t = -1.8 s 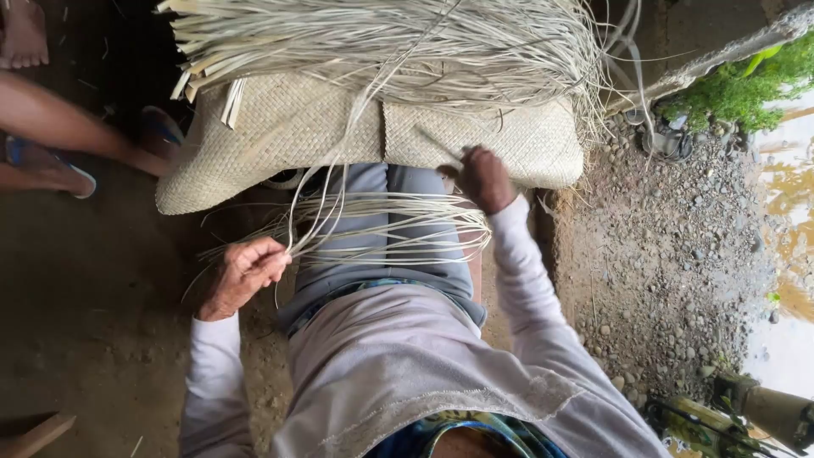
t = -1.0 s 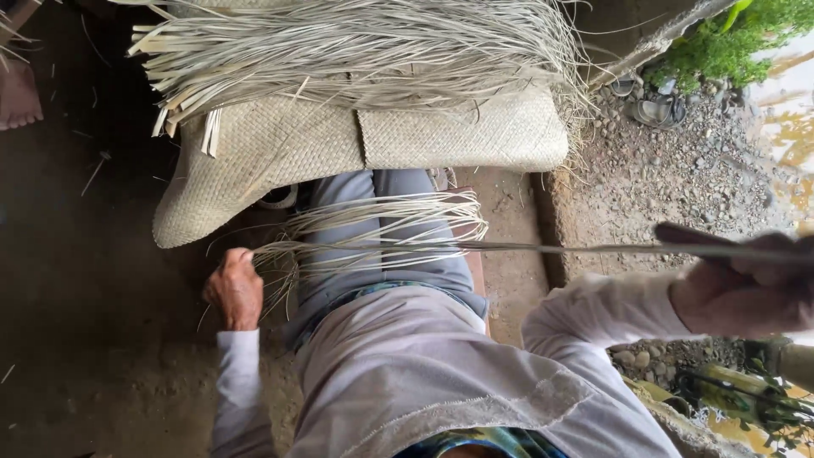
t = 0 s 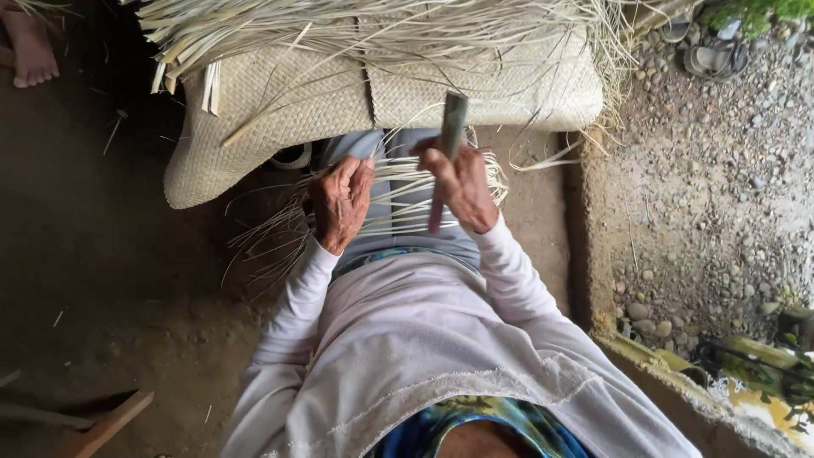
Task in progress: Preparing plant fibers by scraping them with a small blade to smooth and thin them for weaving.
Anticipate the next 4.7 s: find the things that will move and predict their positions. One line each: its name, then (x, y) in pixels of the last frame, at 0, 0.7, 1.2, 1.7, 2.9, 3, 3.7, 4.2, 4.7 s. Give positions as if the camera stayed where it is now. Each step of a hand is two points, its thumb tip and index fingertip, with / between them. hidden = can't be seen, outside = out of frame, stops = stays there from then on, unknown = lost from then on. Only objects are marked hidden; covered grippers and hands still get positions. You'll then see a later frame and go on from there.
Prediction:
flat green and reddish scraping blade: (446, 159) (419, 167) (411, 171) (536, 148) (451, 179) (447, 178) (435, 185) (428, 183) (410, 186)
split pale fiber strip: (397, 163) (402, 178) (401, 188) (442, 171) (404, 190) (404, 191) (403, 199) (404, 199) (396, 203)
left hand: (369, 159)/(360, 189) (397, 183)/(394, 192) (400, 194)/(393, 204) (384, 211)/(377, 223) (385, 201)/(382, 214) (386, 202)/(381, 215) (396, 208)/(388, 219) (396, 211)/(387, 221) (398, 213)/(391, 228)
right hand: (418, 150)/(408, 156) (404, 156)/(415, 181) (397, 163)/(422, 187) (527, 143)/(533, 155) (430, 183)/(423, 188) (433, 177)/(424, 188) (410, 184)/(412, 189) (407, 177)/(427, 200) (390, 180)/(417, 203)

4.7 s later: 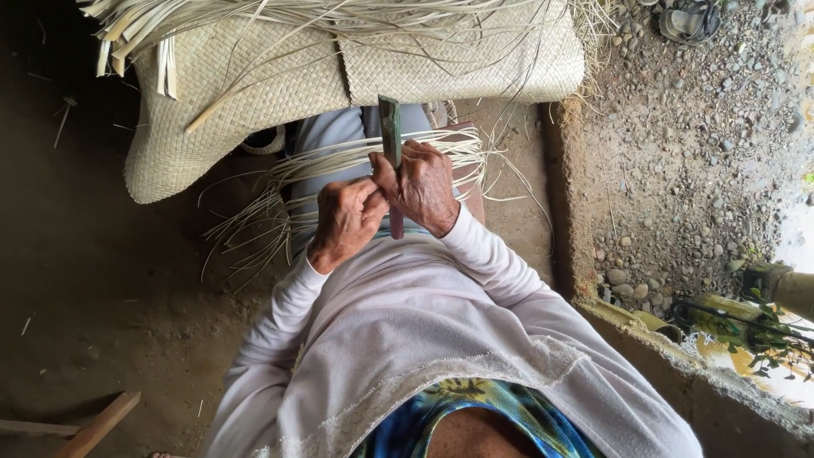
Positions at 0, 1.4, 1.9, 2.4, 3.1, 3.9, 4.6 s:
flat green and reddish scraping blade: (393, 164) (387, 173) (433, 132) (610, 121) (447, 113) (376, 200) (432, 161)
split pale fiber strip: (379, 182) (374, 202) (389, 179) (364, 154) (374, 140) (373, 131) (402, 153)
left hand: (381, 193)/(374, 209) (372, 213)/(352, 227) (361, 214)/(348, 232) (175, 237)/(150, 245) (355, 162)/(360, 171) (330, 172)/(337, 169) (401, 168)/(403, 166)
right hand: (371, 158)/(400, 181) (367, 177)/(389, 196) (414, 120)/(440, 148) (609, 95)/(598, 130) (431, 104)/(427, 138) (363, 220)/(380, 230) (400, 163)/(400, 169)

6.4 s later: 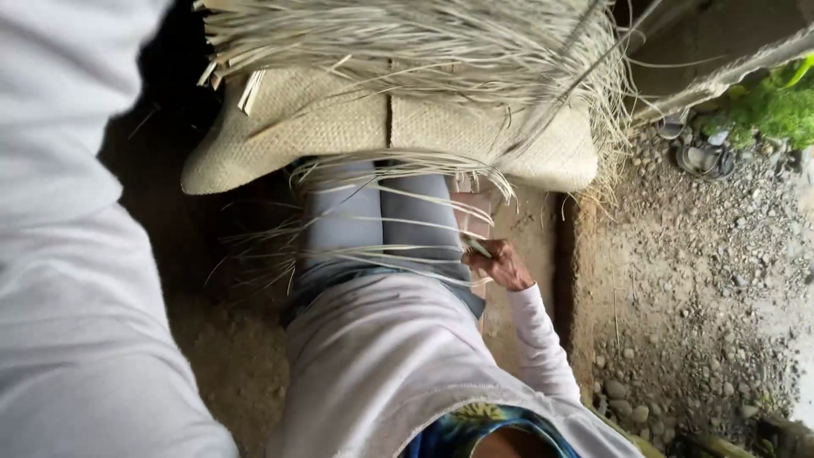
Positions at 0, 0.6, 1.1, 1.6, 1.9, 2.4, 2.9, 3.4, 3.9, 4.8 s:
flat green and reddish scraping blade: (480, 248) (511, 258) (451, 215) (449, 219) (452, 219) (455, 222) (447, 236) (446, 239) (443, 241) (461, 237)
split pale fiber strip: (560, 102) (556, 184) (413, 184) (407, 174) (407, 180) (407, 179) (391, 169) (379, 174) (373, 165) (346, 142)
right hand: (465, 266)/(472, 272) (497, 268)/(498, 280) (427, 224)/(430, 239) (417, 229)/(426, 231) (429, 212)/(428, 221) (420, 222)/(426, 222) (429, 216)/(424, 221) (422, 222)/(421, 227) (422, 224)/(421, 229) (435, 224)/(437, 213)

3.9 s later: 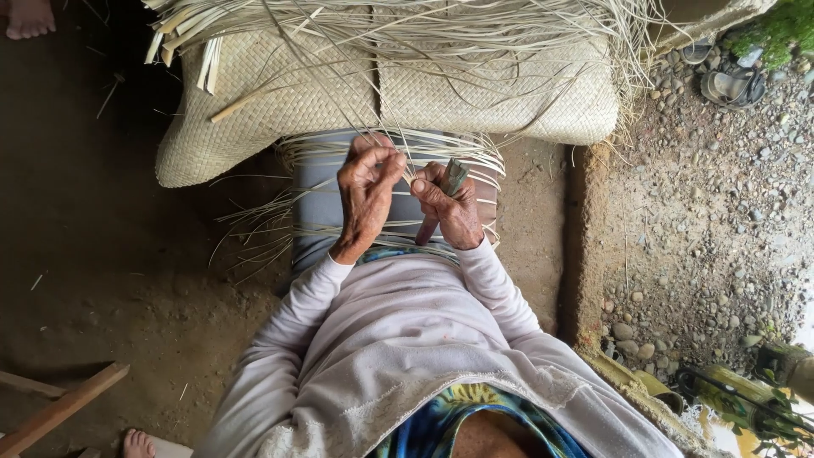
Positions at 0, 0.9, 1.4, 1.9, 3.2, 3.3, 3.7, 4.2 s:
flat green and reddish scraping blade: (441, 198) (460, 195) (476, 182) (456, 161) (450, 185) (450, 182) (491, 170) (760, 220)
split pale fiber strip: (356, 114) (315, 91) (273, 85) (318, 109) (337, 114) (340, 113) (344, 113) (345, 122)
left hand: (402, 153)/(401, 155) (276, 48)/(275, 47) (357, 95)/(357, 105) (419, 165)/(418, 171) (425, 177)/(425, 188) (426, 181)/(426, 191) (433, 191)/(433, 200) (399, 192)/(398, 200)
right hand: (417, 180)/(416, 186) (430, 182)/(433, 168) (440, 178)/(433, 160) (427, 138)/(415, 140) (433, 152)/(436, 161) (435, 150)/(437, 158) (495, 136)/(496, 148) outside

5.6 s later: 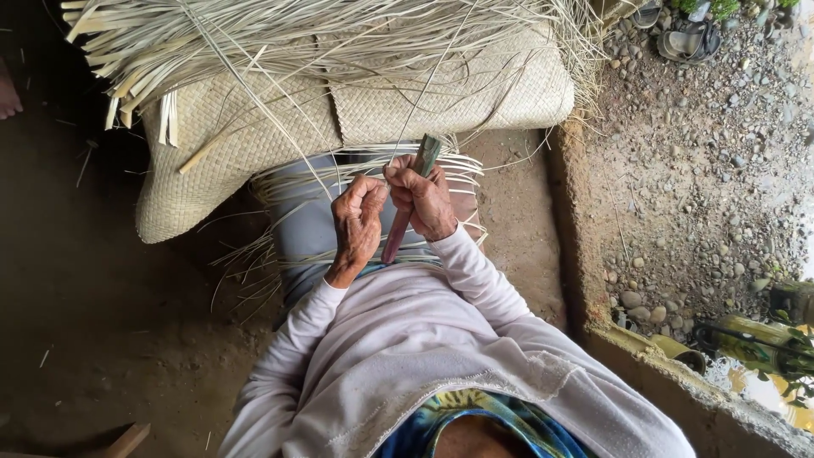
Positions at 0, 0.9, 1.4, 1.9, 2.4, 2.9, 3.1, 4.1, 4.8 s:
flat green and reddish scraping blade: (411, 196) (419, 167) (432, 154) (432, 170) (431, 175) (412, 198) (410, 199) (395, 210) (379, 238)
split pale fiber strip: (299, 150) (304, 154) (295, 154) (295, 151) (295, 148) (293, 139) (291, 143) (289, 150) (277, 145)
left hand: (383, 183)/(388, 192) (392, 205)/(395, 215) (395, 202)/(396, 197) (387, 180)/(393, 182) (389, 185)/(392, 185) (370, 178)/(373, 172) (369, 181)/(372, 177) (360, 193)/(365, 195) (351, 171)/(355, 175)
right hand: (387, 172)/(391, 172) (397, 140)/(404, 143) (411, 119)/(413, 127) (400, 144)/(401, 152) (395, 154)/(399, 162) (376, 185)/(382, 192) (375, 187)/(380, 194) (360, 215)/(366, 218) (352, 241)/(354, 246)

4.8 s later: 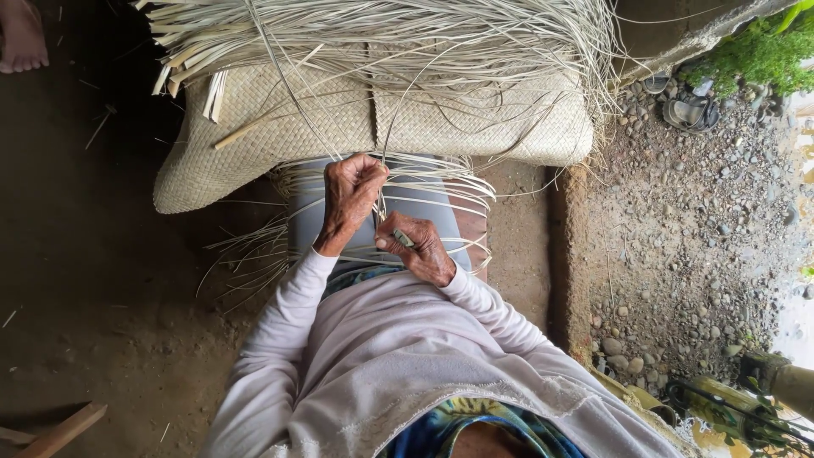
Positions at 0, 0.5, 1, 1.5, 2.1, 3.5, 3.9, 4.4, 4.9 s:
flat green and reddish scraping blade: (403, 239) (390, 259) (410, 229) (457, 188) (489, 174) (443, 207) (455, 197) (465, 183) (490, 160)
split pale fiber strip: (320, 135) (307, 132) (308, 151) (315, 151) (330, 151) (331, 155) (332, 157) (337, 165) (337, 173)
left hand: (383, 172)/(385, 176) (380, 153)/(382, 159) (389, 133)/(391, 146) (420, 180)/(417, 192) (393, 213)/(390, 220) (416, 201)/(414, 214) (416, 212)/(415, 226) (409, 227)/(406, 238) (396, 245)/(392, 253)
right hand: (376, 237)/(377, 242) (367, 257)/(366, 262) (384, 229)/(380, 229) (441, 156)/(442, 169) (484, 135)/(482, 146) (419, 190)/(424, 190) (433, 178)/(439, 180) (447, 159)/(454, 163) (480, 127)/(485, 133)

